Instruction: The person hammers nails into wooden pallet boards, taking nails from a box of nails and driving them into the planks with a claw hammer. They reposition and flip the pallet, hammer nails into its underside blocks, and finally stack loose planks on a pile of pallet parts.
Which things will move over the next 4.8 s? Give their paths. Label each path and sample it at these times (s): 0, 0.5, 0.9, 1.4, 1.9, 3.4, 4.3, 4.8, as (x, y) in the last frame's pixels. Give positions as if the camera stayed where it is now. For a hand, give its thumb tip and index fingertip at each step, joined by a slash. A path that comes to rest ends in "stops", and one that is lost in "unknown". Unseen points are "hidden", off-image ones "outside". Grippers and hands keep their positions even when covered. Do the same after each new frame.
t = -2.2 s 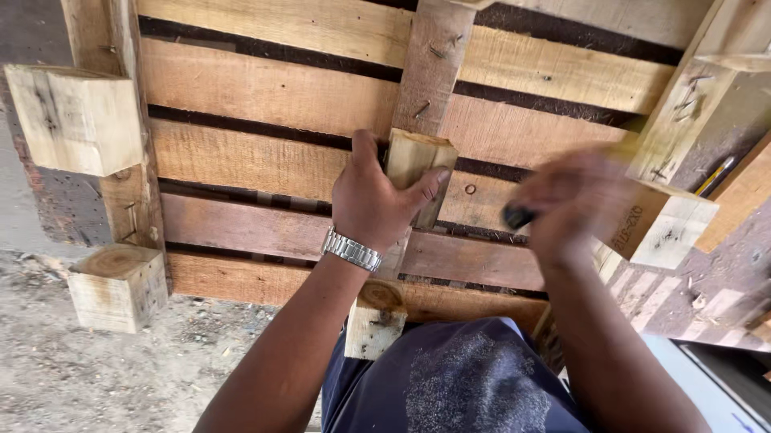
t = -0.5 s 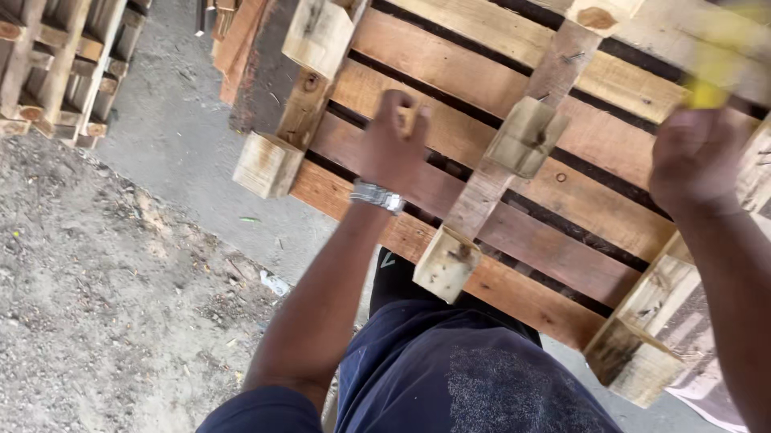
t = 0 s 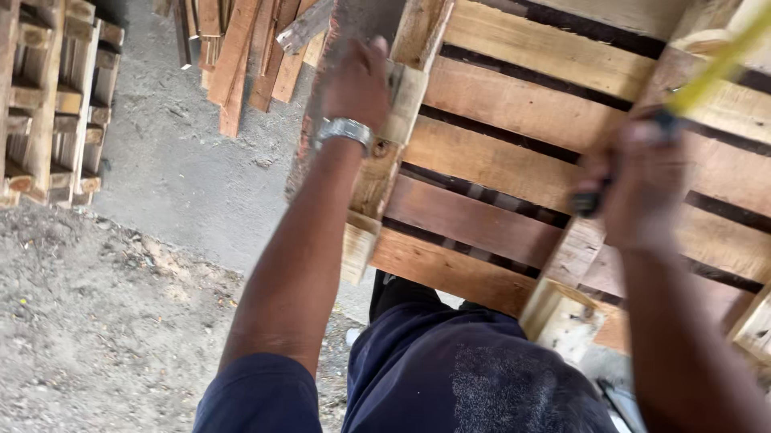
claw hammer with yellow and black handle: (699, 87) (653, 77) (624, 95) (638, 81) hidden (618, 38) (641, 118) (525, 29)
left hand: (372, 43)/(365, 63) (387, 58)/(378, 79) (387, 57)/(379, 77) (387, 57)/(378, 77) (385, 46)/(381, 68) (378, 54)/(376, 76) (380, 52)/(379, 71) (382, 52)/(381, 71)
right hand: (636, 134)/(624, 145) (611, 72)/(568, 94) (566, 72)/(532, 103) (609, 88)/(573, 113) outside (576, 84)/(550, 89) (570, 77)/(559, 93) (514, 60)/(525, 73)

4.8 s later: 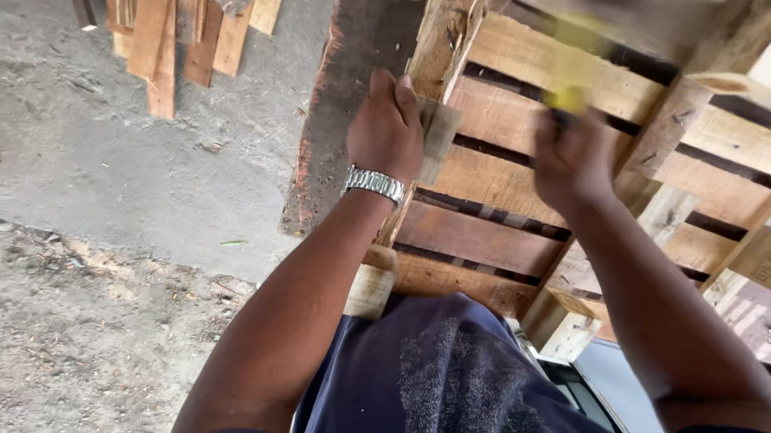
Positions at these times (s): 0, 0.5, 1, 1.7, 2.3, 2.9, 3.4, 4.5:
claw hammer with yellow and black handle: (570, 78) (741, 216) (491, 139) (538, 163) (646, 297) (532, 218) (461, 231) (499, 174)
left hand: (403, 80)/(396, 96) (397, 81)/(396, 97) (390, 85)/(392, 104) (371, 101)/(376, 111) (346, 240)/(345, 241) (345, 239)/(345, 240) (339, 240)/(340, 238) (322, 253)/(328, 235)
right hand: (557, 111)/(562, 121) (604, 181)/(581, 181) (545, 162)/(536, 178) (530, 223)/(536, 227) (605, 275)/(596, 265) (488, 261)/(491, 255) (497, 259)/(508, 245) (520, 216)/(533, 202)

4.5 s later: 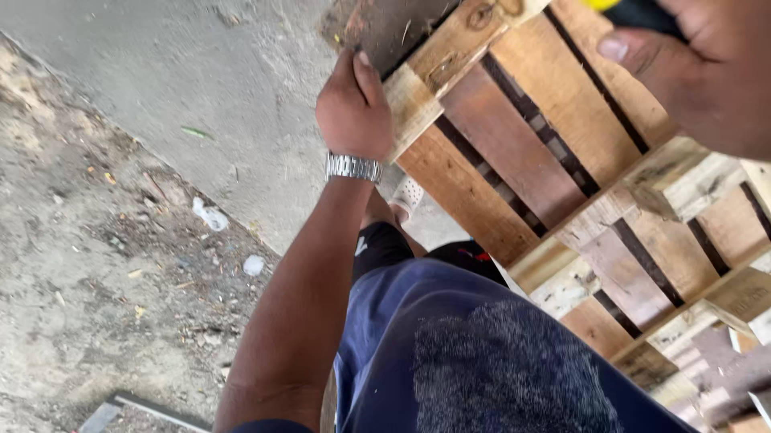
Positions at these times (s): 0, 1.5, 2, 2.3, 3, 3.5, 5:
claw hammer with yellow and black handle: (620, 7) (524, 237) (624, 314) (601, 313) (675, 400) (683, 348) outside
left hand: (359, 56)/(366, 54) (346, 66)/(351, 82) (330, 61)/(331, 74) (309, 46)/(312, 54) (305, 48)/(309, 62) (304, 43)/(312, 63) (533, 231)/(522, 239)
right hand: (618, 70)/(629, 70) (541, 292)/(542, 274) (613, 354)/(590, 358) (598, 326)/(579, 333) (643, 363)/(630, 360) (633, 335)/(621, 342) outside/(764, 290)

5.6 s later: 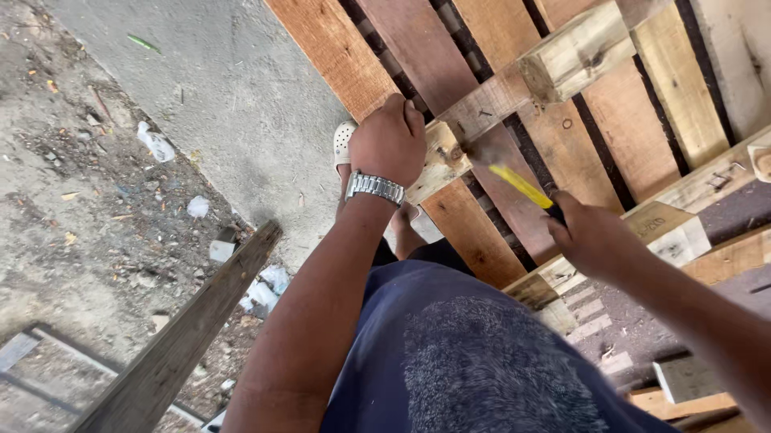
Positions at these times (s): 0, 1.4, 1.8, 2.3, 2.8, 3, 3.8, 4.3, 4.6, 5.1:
claw hammer with yellow and black handle: (522, 188) (558, 224) outside outside outside outside outside (501, 174) (475, 260) (467, 246)
left hand: (411, 103)/(404, 117) outside outside outside outside outside outside outside outside outside
right hand: (552, 219)/(561, 210) (595, 265)/(601, 253) outside outside outside outside outside (497, 204)/(521, 203) (442, 294)/(447, 302) (430, 267)/(439, 271)

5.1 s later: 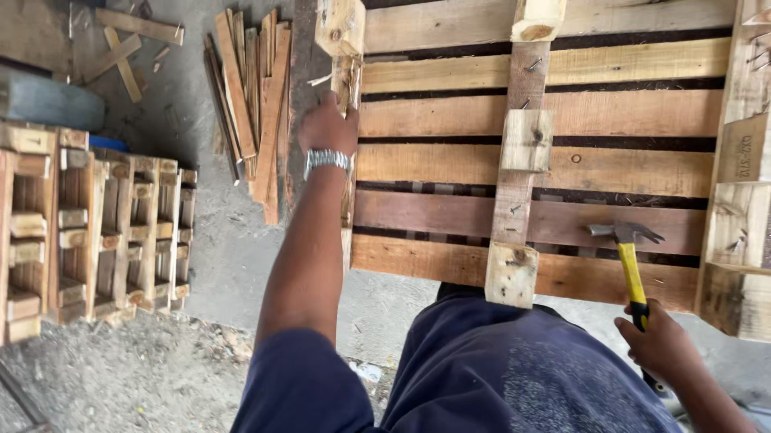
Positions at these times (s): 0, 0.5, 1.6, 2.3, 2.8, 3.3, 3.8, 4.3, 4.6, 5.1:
claw hammer with yellow and black handle: (631, 274) (615, 298) outside outside stops
handful of dark nails: hidden hidden (551, 220) (714, 299) outside outside hidden hidden hidden hidden
left hand: (352, 108)/(334, 102) (359, 58)/(354, 66) (558, 211)/(566, 203) (724, 292)/(733, 275) outside outside outside outside outside outside
right hand: (616, 320)/(631, 316) (585, 334)/(604, 333) outside outside outside outside outside outside outside outside

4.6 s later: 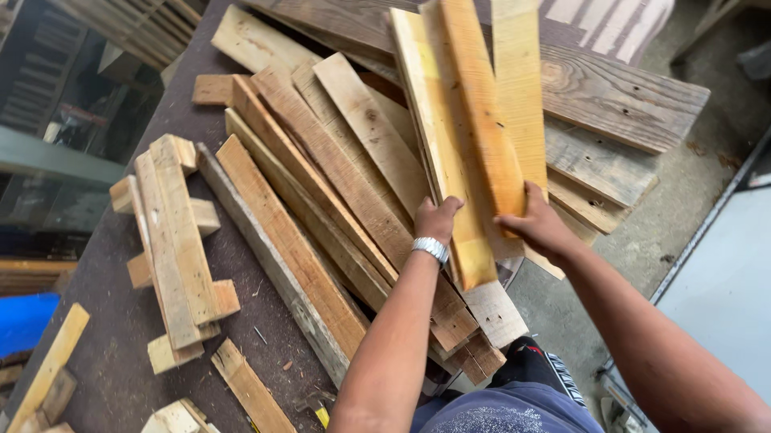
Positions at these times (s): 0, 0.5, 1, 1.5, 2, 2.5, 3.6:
orange-brown wooden plank: (482, 114) (467, 161) (237, 382) outside stops
yellow wooden plank: (442, 144) (244, 366) outside outside outside outside outside
left hand: (462, 197)/(448, 199) outside outside outside outside outside outside
right hand: (497, 218)/(525, 183) (498, 260)/(482, 235) (324, 431)/(324, 388) outside outside outside outside

